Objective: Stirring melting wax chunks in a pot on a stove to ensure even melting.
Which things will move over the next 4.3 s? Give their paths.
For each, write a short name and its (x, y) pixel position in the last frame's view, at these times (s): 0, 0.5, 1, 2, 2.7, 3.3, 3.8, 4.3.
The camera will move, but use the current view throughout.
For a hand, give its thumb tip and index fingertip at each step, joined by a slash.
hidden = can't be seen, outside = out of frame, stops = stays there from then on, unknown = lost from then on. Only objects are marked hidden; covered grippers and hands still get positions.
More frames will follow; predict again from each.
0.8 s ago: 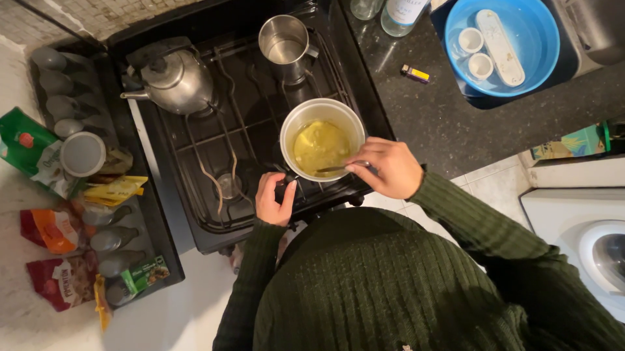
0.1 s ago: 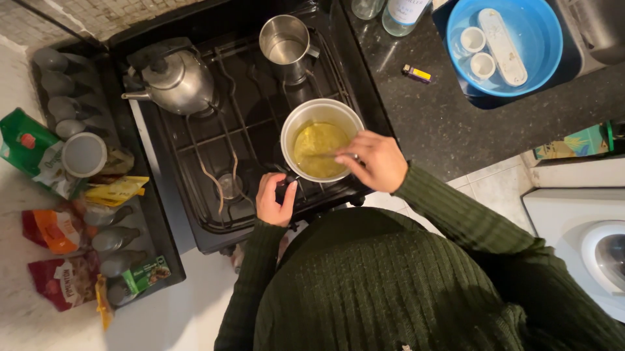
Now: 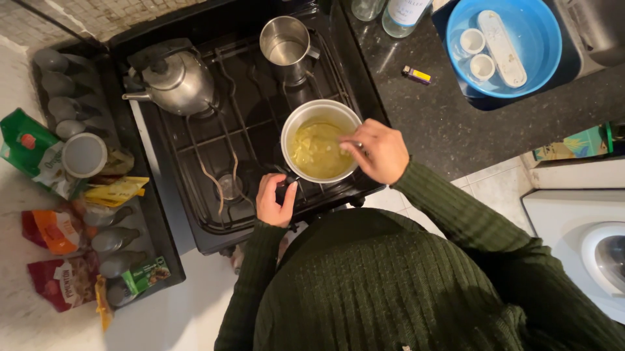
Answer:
metal table knife: (344, 143) (349, 161) (334, 165) (347, 152) (348, 164) (344, 137) (343, 132) (343, 132)
right hand: (342, 146)/(344, 141) (353, 158)/(355, 157) (340, 166)/(339, 164) (354, 154)/(354, 153) (349, 161)/(351, 158) (358, 134)/(356, 126) (379, 196)/(379, 198) (364, 203)/(356, 208)

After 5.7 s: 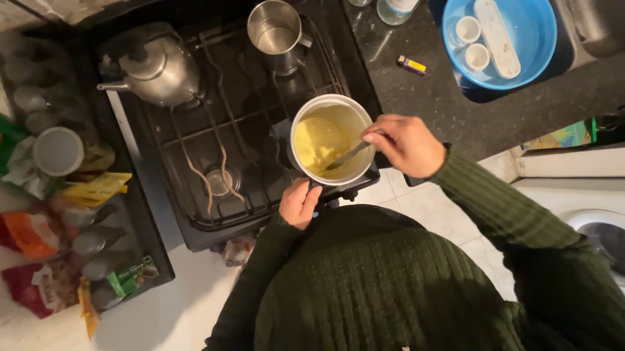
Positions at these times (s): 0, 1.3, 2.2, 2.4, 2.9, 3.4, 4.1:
small saucepan with black handle: (331, 139) (349, 144) (350, 142) (351, 143) (351, 143) (350, 142) (323, 130)
metal table knife: (353, 152) (373, 130) (374, 153) (372, 179) (376, 165) (387, 148) (341, 148)
left hand: (320, 187)/(316, 194) (336, 190)/(330, 188) (335, 188)/(330, 186) (335, 188)/(331, 186) (337, 188)/(330, 187) (331, 184)/(325, 189) (285, 159)/(293, 166)
right hand: (368, 137)/(366, 138) (399, 148)/(391, 140) (394, 176)/(388, 167) (396, 195)/(390, 188) (397, 182)/(391, 176) (407, 159)/(402, 154) (353, 145)/(357, 143)

